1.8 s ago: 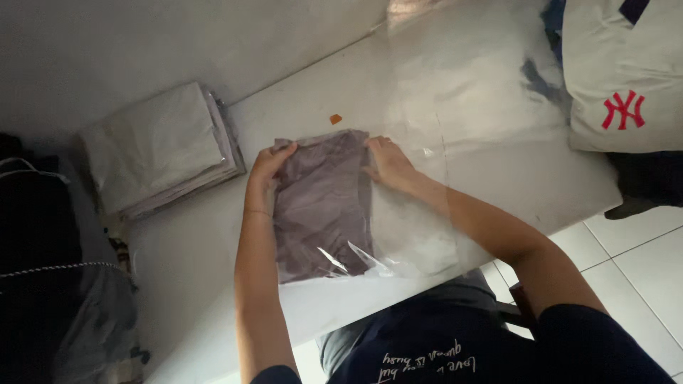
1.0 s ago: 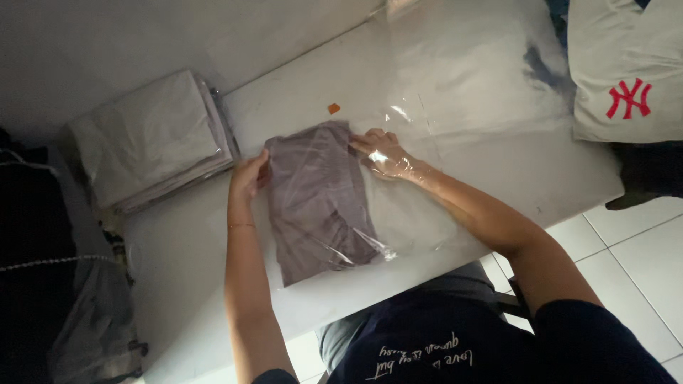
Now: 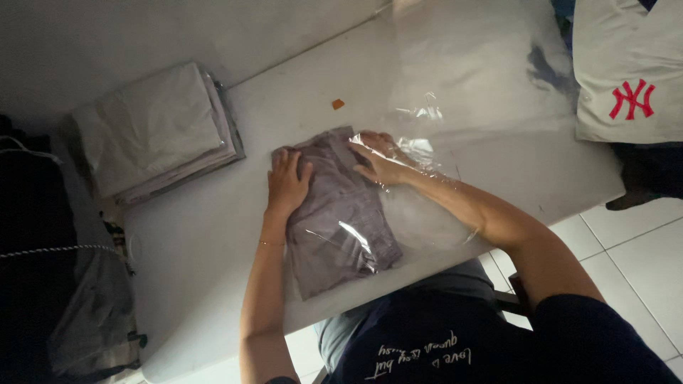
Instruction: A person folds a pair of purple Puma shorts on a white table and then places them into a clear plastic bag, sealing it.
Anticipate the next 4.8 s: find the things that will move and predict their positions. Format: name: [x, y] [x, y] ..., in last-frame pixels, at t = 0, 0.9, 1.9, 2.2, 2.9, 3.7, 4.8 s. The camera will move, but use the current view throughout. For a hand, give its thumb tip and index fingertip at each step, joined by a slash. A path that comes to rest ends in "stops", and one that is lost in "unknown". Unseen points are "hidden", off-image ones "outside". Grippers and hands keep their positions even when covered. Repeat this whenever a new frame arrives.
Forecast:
folded purple shorts: [334, 214] [333, 216] [329, 214] [329, 216] [332, 208] [343, 171] [356, 163]
left hand: [312, 165]/[300, 155] [346, 184]/[328, 161] [421, 280]/[419, 231] [429, 265]/[434, 247] [357, 218]/[337, 192] [353, 189]/[342, 158] [316, 255]/[323, 241]
right hand: [357, 170]/[349, 146] [350, 173]/[342, 161] [394, 260]/[379, 258] [385, 259]/[367, 258] [432, 209]/[418, 200] [373, 158]/[358, 135] [458, 164]/[428, 168]

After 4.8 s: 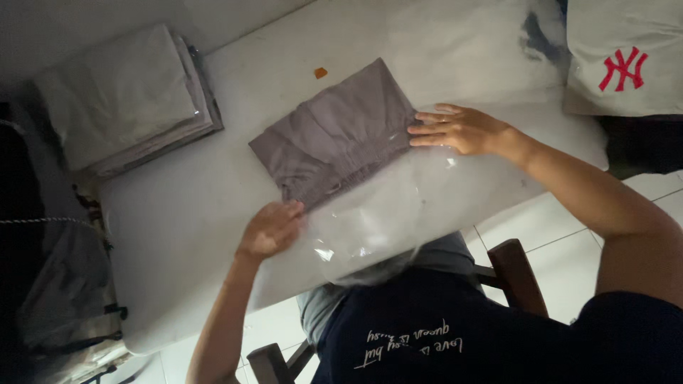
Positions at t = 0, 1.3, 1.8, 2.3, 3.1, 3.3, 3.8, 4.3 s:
left hand: [297, 231]/[303, 216] [270, 270]/[269, 264] [321, 167]/[309, 136] [341, 188]/[332, 149] [404, 161]/[416, 138] [421, 161]/[433, 136] [429, 250]/[452, 221] [270, 217]/[277, 207]
right hand: [444, 138]/[412, 142] [454, 185]/[437, 182] [356, 326]/[323, 296] [390, 183]/[380, 146] [458, 207]/[466, 187] [462, 215]/[469, 199] [446, 161]/[435, 145] [431, 153]/[415, 159]

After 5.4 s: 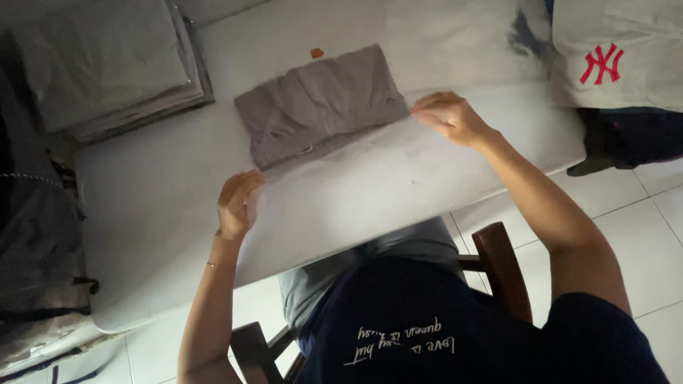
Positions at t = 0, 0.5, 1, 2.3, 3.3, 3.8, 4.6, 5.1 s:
folded purple shorts: [322, 108] [341, 178] [345, 174] [335, 160] [335, 159] [336, 157] [336, 165] [329, 156]
clear plastic bag: [333, 137] [339, 164] [339, 157] [326, 139] [327, 136] [329, 134] [328, 142] [327, 146]
left hand: [257, 188]/[263, 181] [188, 148]/[208, 143] [236, 123]/[244, 129] [342, 186]/[334, 156] [356, 179]/[341, 143] [357, 179]/[342, 143] [245, 172]/[226, 162] [242, 122]/[238, 125]
right hand: [420, 116]/[416, 115] [451, 47]/[446, 65] [397, 74]/[396, 82] [394, 174]/[377, 139] [382, 163]/[373, 130] [408, 195]/[389, 129] [375, 104]/[398, 87] [380, 75]/[387, 72]

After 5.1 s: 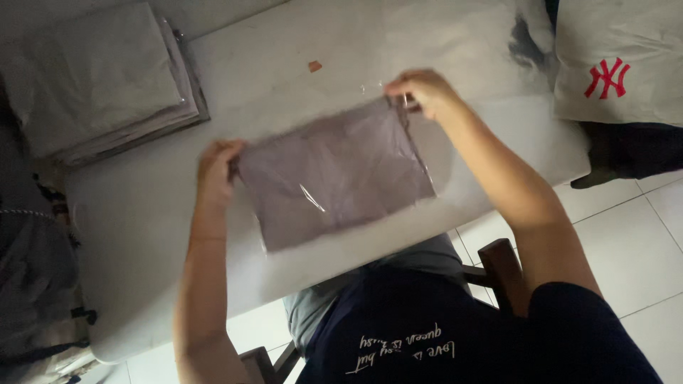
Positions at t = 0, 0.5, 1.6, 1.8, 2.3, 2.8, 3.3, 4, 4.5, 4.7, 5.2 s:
folded purple shorts: [333, 175] [326, 132] [326, 133] [325, 133] [328, 135] [327, 135] [326, 135] [325, 135] [332, 132] stops
clear plastic bag: [331, 164] [329, 142] [331, 148] [327, 140] [328, 135] [327, 135] [326, 135] [325, 135] [332, 132] stops
left hand: [242, 142]/[237, 146] [261, 213]/[254, 208] [258, 218]/[261, 210] [245, 208]/[255, 206] [234, 163]/[238, 164] [243, 158]/[243, 161] [243, 148]/[241, 155] [241, 149]/[235, 149] [310, 123]/[307, 105] [311, 125]/[307, 104] [314, 100]/[309, 88]
right hand: [384, 91]/[391, 88] [414, 154]/[414, 153] [422, 158]/[414, 153] [416, 134]/[411, 135] [399, 91]/[402, 93] [395, 90]/[399, 91] [389, 83]/[396, 85] [386, 91]/[392, 92] [388, 92]/[396, 91] stops

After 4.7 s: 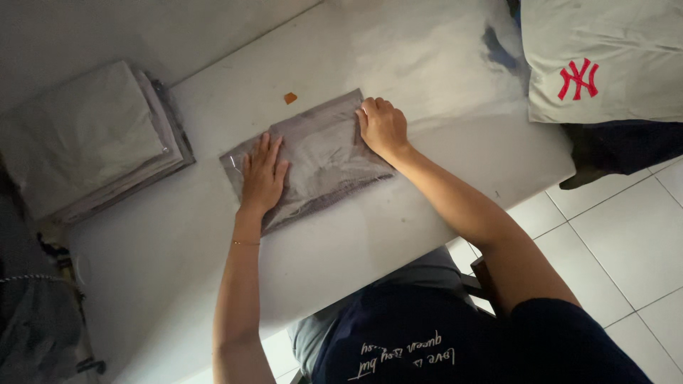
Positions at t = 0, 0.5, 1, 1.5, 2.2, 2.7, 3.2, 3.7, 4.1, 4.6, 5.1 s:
folded purple shorts: [309, 159] [310, 161] [309, 166] [303, 165] [301, 166] [300, 166] [300, 164] [307, 166] [303, 167] [302, 164] [305, 181]
clear plastic bag: [309, 159] [310, 161] [309, 166] [303, 165] [301, 166] [300, 166] [300, 164] [307, 166] [303, 167] [302, 164] [304, 178]
left hand: [286, 159]/[281, 138] [287, 133]/[283, 121] [283, 139]/[279, 125] [281, 152]/[276, 126] [288, 171]/[285, 146] [287, 170]/[284, 145] [283, 169]/[280, 144] [206, 154]/[224, 142] [233, 209]/[245, 201] [236, 204]/[245, 198] [207, 204]/[220, 200]
right hand: [359, 114]/[367, 112] [363, 112]/[370, 110] [353, 107]/[363, 94] [313, 159]/[309, 130] [311, 156]/[309, 130] [311, 155]/[309, 130] [312, 156]/[309, 129] [314, 147]/[312, 123] [384, 131]/[369, 137] [387, 143]/[373, 146] [381, 113]/[377, 114]

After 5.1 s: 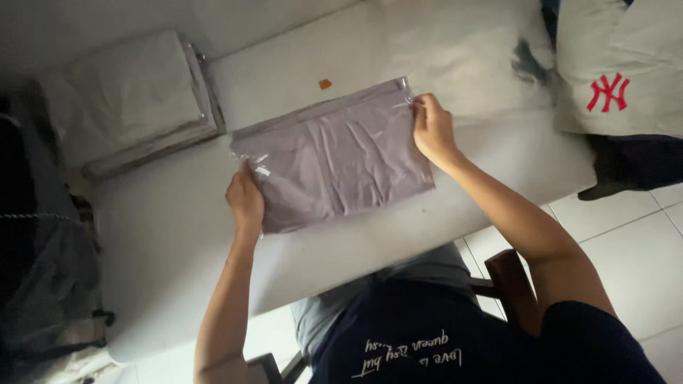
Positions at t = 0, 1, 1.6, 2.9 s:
left hand: [239, 170]/[249, 169] [315, 164]/[298, 141] [314, 164]/[297, 141] [276, 187]/[266, 168]
right hand: [419, 102]/[414, 103] [348, 152]/[352, 121] [348, 151]/[351, 122] [414, 146]/[407, 135]

